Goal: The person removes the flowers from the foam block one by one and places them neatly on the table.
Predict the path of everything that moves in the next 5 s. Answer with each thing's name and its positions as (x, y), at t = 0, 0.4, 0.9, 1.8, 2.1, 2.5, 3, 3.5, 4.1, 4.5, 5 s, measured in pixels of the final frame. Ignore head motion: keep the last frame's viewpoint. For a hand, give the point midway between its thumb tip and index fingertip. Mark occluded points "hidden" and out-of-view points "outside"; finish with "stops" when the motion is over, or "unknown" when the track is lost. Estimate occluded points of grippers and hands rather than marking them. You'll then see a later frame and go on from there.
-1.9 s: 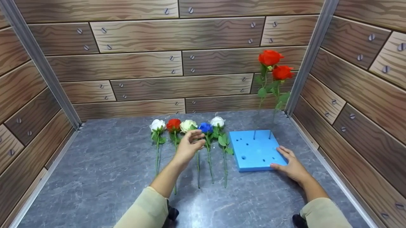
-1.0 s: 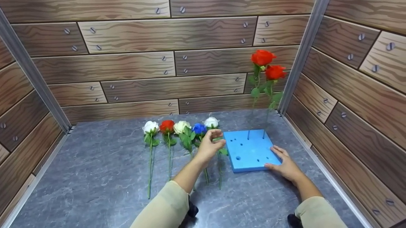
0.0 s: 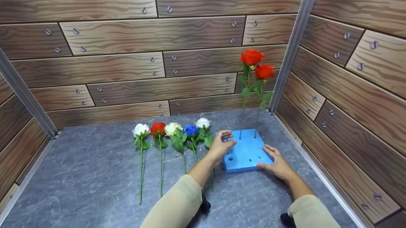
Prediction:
long-stemmed red rose: (246, 92) (246, 92) (246, 92) (246, 92) (246, 92) (246, 93) (243, 94) (258, 103) (269, 111) (244, 99) (227, 99)
left hand: (239, 139) (242, 134) (241, 129) (243, 132) (244, 133) (246, 133) (245, 132) (248, 134) (250, 136) (247, 133) (243, 130)

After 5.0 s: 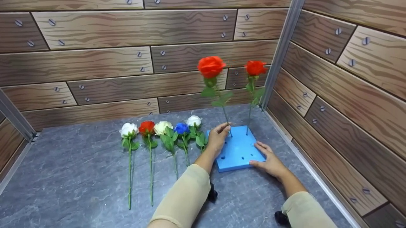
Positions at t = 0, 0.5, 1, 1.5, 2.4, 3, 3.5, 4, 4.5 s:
long-stemmed red rose: (219, 96) (214, 93) (217, 92) (217, 92) (212, 101) (207, 103) (198, 107) (194, 112) (186, 113)
left hand: (235, 127) (236, 127) (236, 129) (232, 132) (222, 141) (216, 142) (209, 145) (203, 149) (195, 151)

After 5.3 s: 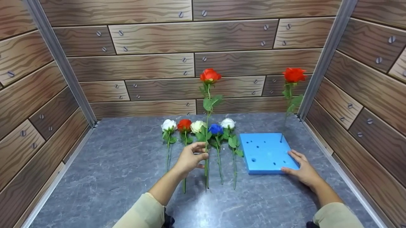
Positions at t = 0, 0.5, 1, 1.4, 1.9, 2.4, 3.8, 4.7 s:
long-stemmed red rose: (208, 116) (203, 120) (190, 120) (179, 123) (169, 128) (160, 135) (151, 149) (150, 149)
left hand: (214, 151) (207, 155) (196, 154) (187, 156) (178, 158) (168, 163) (156, 174) (155, 174)

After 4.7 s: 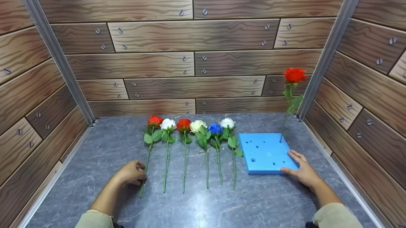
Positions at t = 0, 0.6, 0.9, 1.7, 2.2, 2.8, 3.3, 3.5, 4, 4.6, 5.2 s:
left hand: (153, 174) (159, 161) (166, 152) (191, 146) (209, 140) (231, 139) (241, 140) (246, 141) (263, 144) (276, 143) (281, 131)

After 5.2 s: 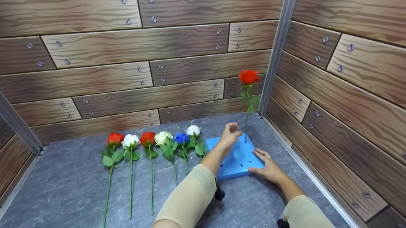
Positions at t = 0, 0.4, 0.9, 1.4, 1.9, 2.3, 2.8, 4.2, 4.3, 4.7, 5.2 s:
long-stemmed red rose: (247, 104) (247, 104) (247, 104) (247, 104) (246, 109) (248, 113) (244, 113) (221, 105) (220, 104) (215, 103) (214, 110)
left hand: (245, 131) (249, 133) (247, 139) (251, 139) (252, 138) (252, 139) (251, 138) (246, 133) (244, 133) (236, 133) (230, 141)

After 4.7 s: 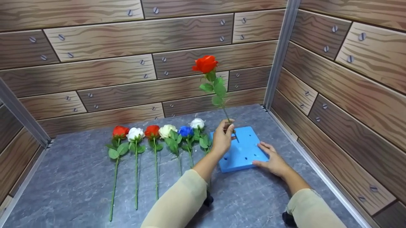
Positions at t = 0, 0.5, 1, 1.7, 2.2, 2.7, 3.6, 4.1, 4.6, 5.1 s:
long-stemmed red rose: (219, 96) (218, 103) (212, 108) (203, 114) (194, 119) (185, 123) (169, 130) (157, 132) (142, 135) (131, 143)
left hand: (240, 126) (234, 134) (226, 139) (215, 143) (208, 148) (199, 152) (179, 157) (168, 159) (156, 160) (141, 167)

